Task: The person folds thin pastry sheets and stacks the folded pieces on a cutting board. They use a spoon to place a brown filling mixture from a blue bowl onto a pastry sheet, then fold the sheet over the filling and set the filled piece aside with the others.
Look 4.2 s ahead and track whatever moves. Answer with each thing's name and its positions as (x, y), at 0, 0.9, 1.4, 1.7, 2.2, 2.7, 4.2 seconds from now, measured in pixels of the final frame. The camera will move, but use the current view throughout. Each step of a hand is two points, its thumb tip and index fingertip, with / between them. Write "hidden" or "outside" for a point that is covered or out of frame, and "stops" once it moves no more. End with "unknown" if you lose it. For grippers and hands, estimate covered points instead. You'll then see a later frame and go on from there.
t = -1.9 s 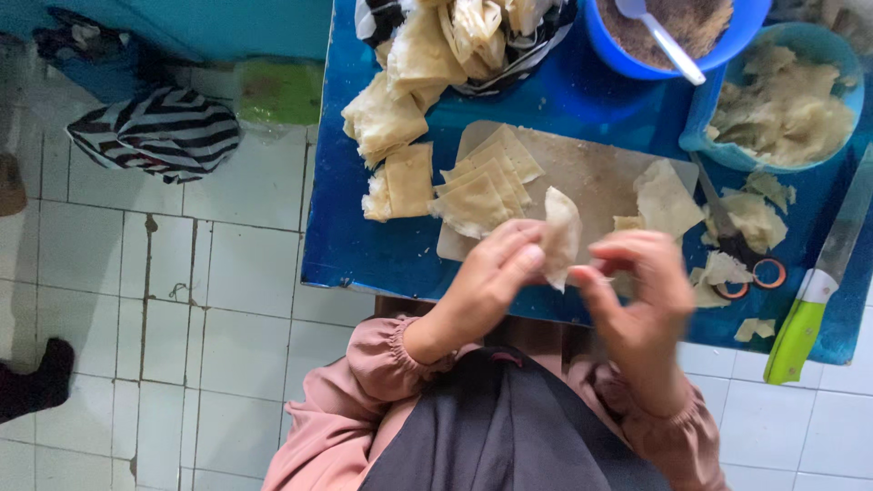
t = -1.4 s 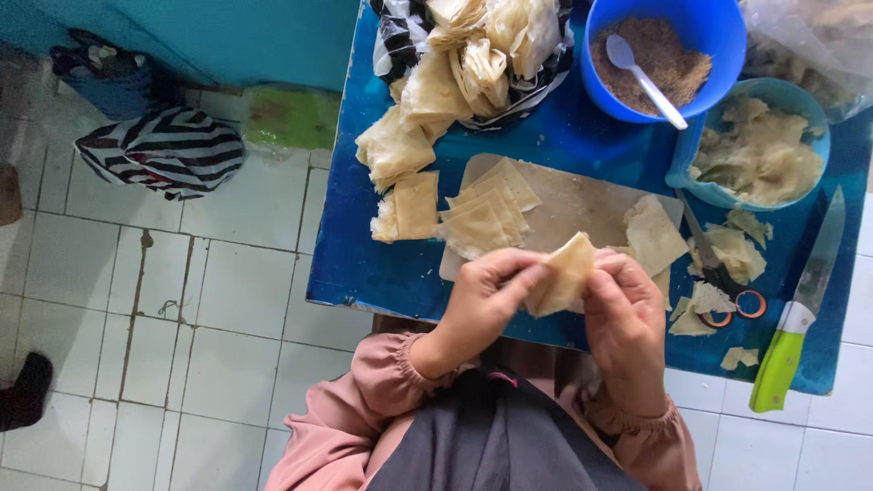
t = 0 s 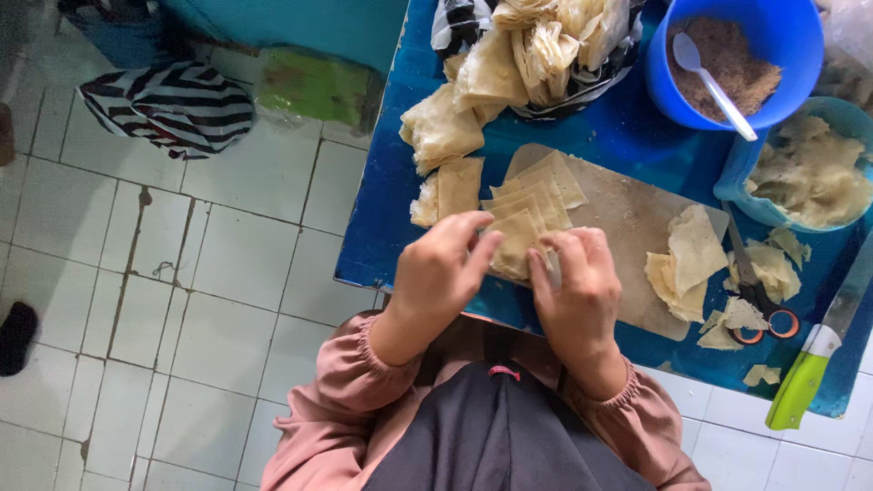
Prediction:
square pastry sheet: (516, 245) (556, 268) (540, 277) (548, 283) (549, 276) (542, 271) (515, 254)
thin translucent pastry sheet: hidden hidden hidden hidden hidden (608, 257) (692, 243)
left hand: (495, 236)/(488, 216) (515, 272)/(511, 263) (507, 262)/(524, 254) (525, 283)/(537, 267) (538, 294)/(545, 265) (491, 257)/(505, 256) (491, 259)/(477, 240)
right hand: (535, 253)/(545, 239) (571, 273)/(580, 269) (582, 301)/(569, 288) (533, 297)/(557, 280) (557, 279)/(563, 267) (634, 263)/(631, 258) (579, 249)/(595, 248)

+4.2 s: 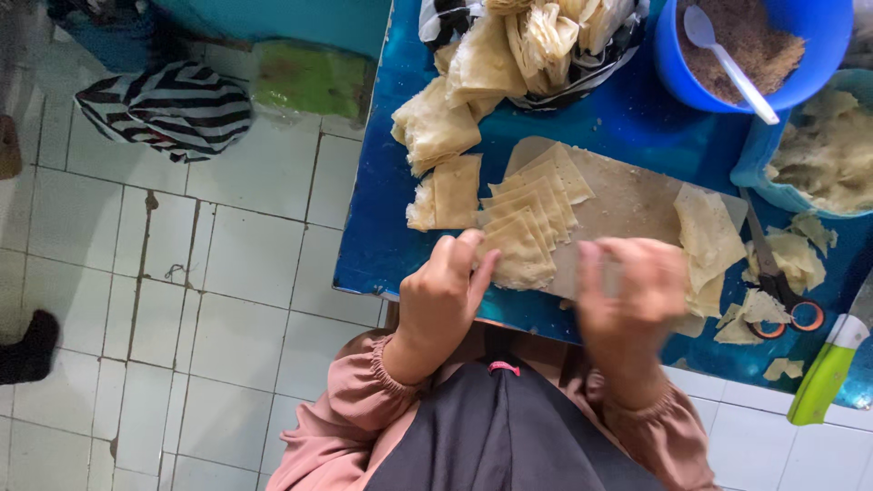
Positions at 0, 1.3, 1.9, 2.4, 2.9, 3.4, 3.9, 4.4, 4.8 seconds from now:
square pastry sheet: (518, 252) (507, 266) (492, 255) stops
pale pastry sheet offcut: (709, 237) (709, 237) (694, 218) (686, 270) (678, 208) (742, 289) stops
thin translucent pastry sheet: (707, 229) (707, 229) (689, 214) (685, 270) (736, 315) (656, 332) (633, 294) (638, 245) (631, 238)
small pastry scrap: (764, 308) (764, 308) (764, 308) (764, 308) (764, 308) (764, 308) (739, 332) (777, 352) (658, 307)
left hand: (495, 255)/(480, 236) (482, 279)/(479, 267) (505, 280)/(496, 271) (650, 302)/(649, 249) (649, 228)/(660, 207) (629, 355)/(631, 322) (600, 291)/(618, 270) (601, 239)/(624, 208) (615, 297)/(615, 287)
right hand: (587, 242)/(604, 241) (522, 268)/(529, 265) (678, 237)/(688, 240) (671, 285)/(678, 275) (749, 324)/(762, 308) (636, 346)/(651, 320) (689, 329)/(706, 312) (780, 338)/(784, 335) (639, 299)/(652, 277)

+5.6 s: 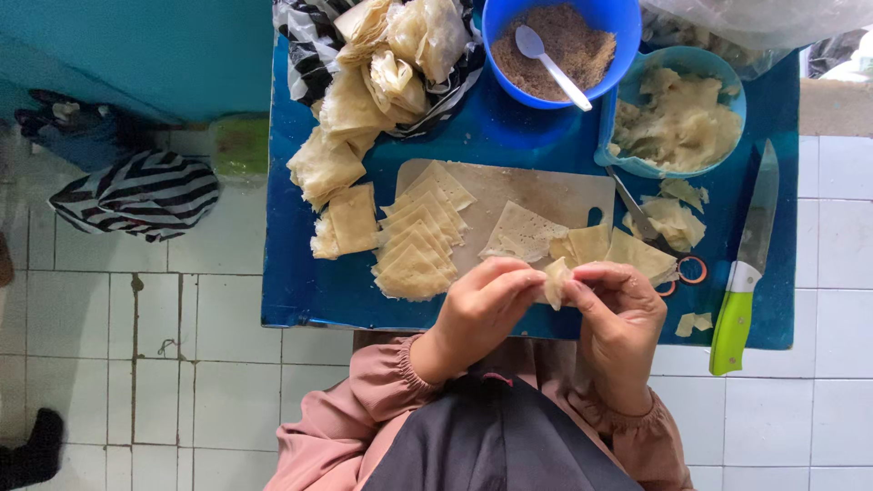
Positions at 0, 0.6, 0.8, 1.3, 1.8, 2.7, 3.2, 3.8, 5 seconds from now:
pale pastry sheet offcut: (638, 255) (638, 255) (638, 255) (608, 245) (643, 242) stops
thin translucent pastry sheet: (522, 233) (522, 233) (522, 233) (522, 233) (518, 227) (534, 232) (539, 219) (532, 230) (535, 233)
small pastry scrap: (555, 282) (522, 255) (478, 245) (500, 246) (466, 243) (472, 257) (531, 246) (523, 248) hidden
yellowish folded pastry offcuts: (581, 245) (581, 245) (581, 245) (599, 244) (651, 273) stops
left hand: (540, 287)/(539, 274) (482, 246)/(490, 240) (466, 242)/(475, 228) (486, 240)/(492, 230) (457, 235)/(459, 225) (480, 247)/(479, 234) (526, 238)/(526, 230) (499, 258)/(496, 250) (494, 256)/(500, 243)
right hand: (572, 284)/(582, 271) (611, 278)/(617, 262) (672, 263)/(670, 262) (616, 258)/(621, 246) (521, 265)/(514, 240) (556, 253)/(547, 232) (547, 239)/(549, 228) (566, 227)/(564, 216) (555, 250)/(546, 234)

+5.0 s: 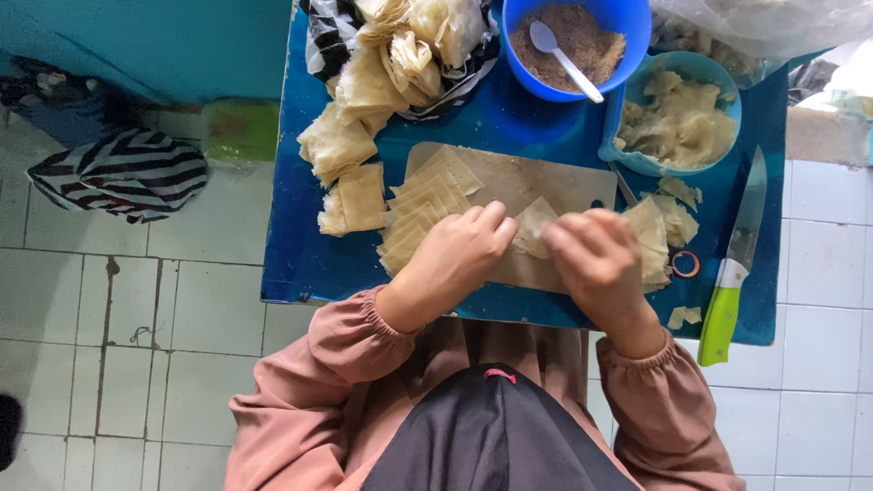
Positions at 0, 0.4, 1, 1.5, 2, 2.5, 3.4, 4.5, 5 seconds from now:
white plastic spoon: (565, 60) (565, 60) (565, 60) (565, 60) (565, 60) (565, 60) (580, 50) (559, 52) (618, 65)
left hand: (493, 247)/(499, 235) (521, 277)/(538, 244) (535, 291)/(540, 248) (542, 291)/(546, 247) (527, 276)/(541, 243) (525, 243)/(510, 208) (525, 240)/(519, 223) (524, 239)/(516, 225) (531, 241)/(508, 225)
right hand: (553, 244)/(546, 227) (586, 248)/(566, 230) (622, 172)/(629, 152) (606, 166)/(624, 153) (573, 247)/(537, 202) (625, 209)/(631, 158) (605, 63)/(609, 55) (576, 41)/(573, 39) (651, 57)/(642, 58)

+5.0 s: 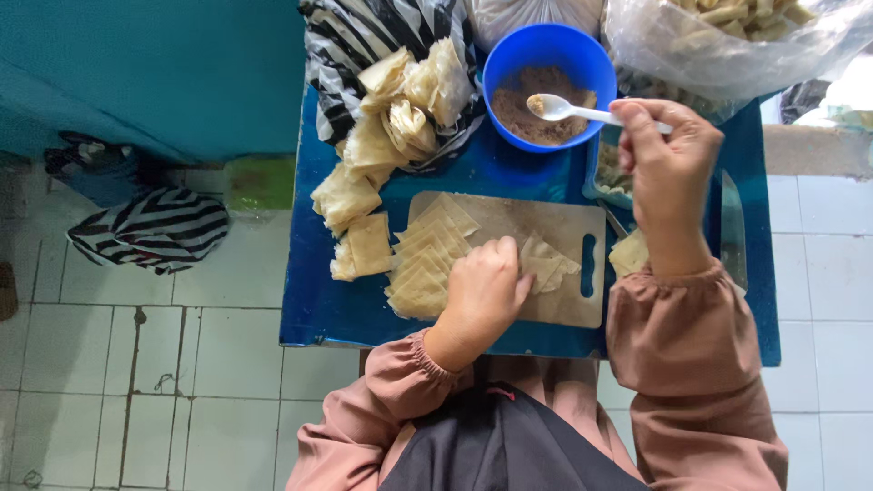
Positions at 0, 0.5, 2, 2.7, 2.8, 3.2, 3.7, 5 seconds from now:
white plastic spoon: (595, 115) (609, 285) (558, 115) stops
left hand: (533, 275)/(509, 261) (520, 278)/(507, 264) (535, 280)/(529, 277) (534, 280)/(529, 278) (533, 279)/(529, 277) (536, 279)/(531, 277) (536, 278)/(527, 277) (527, 279)/(522, 270)
right hand: (624, 105)/(616, 106) (641, 296)/(633, 282) (602, 248)/(588, 224) (621, 262)/(599, 220) (635, 247)/(629, 190) (617, 275)/(611, 249) (580, 271)/(582, 260) (550, 276)/(554, 267)

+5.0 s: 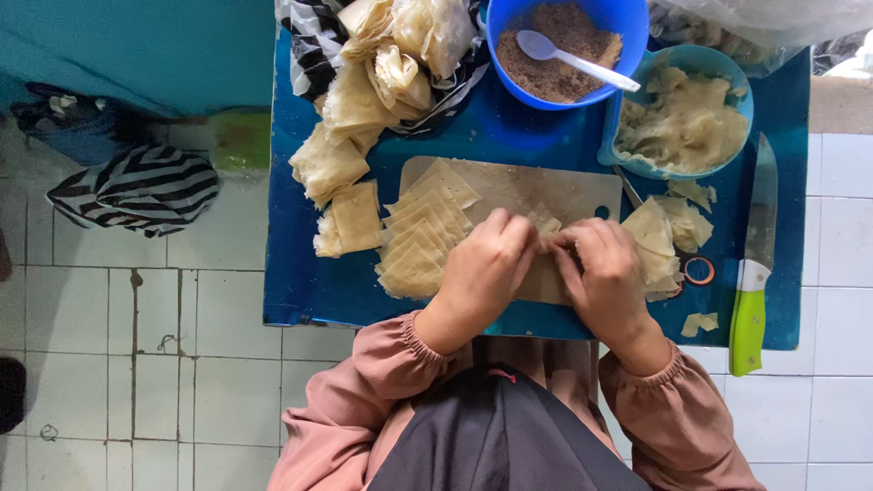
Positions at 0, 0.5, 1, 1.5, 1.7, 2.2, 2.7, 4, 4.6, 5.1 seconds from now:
pale pastry sheet offcut: (651, 233) (651, 233) (651, 233) (651, 233) (651, 233) (651, 233) (651, 233) (604, 242) (653, 233) (653, 233)
thin translucent pastry sheet: (544, 229) (541, 228) (540, 224) (538, 225) (538, 223) (528, 211) hidden hidden hidden hidden
yellowish folded pastry offcuts: (660, 274) (660, 274) (660, 274) (660, 274) (660, 274) (660, 274) (660, 274) (604, 250) (652, 267) (652, 267)
left hand: (530, 250)/(526, 240) (519, 255)/(526, 242) (530, 235)/(522, 221) (524, 254)/(533, 230) (521, 261)/(523, 224) (501, 244)/(508, 188) (528, 274)/(519, 225) (584, 254)/(596, 241) (427, 289)/(429, 275) (389, 278)/(387, 266)
right hand: (556, 246)/(561, 237) (549, 256)/(554, 243) (547, 252)/(545, 240) (550, 243)/(553, 230) (555, 251)/(549, 228) (546, 231)/(543, 197) outside (599, 252)/(612, 238) (674, 191)/(696, 150) (671, 162)/(686, 153)

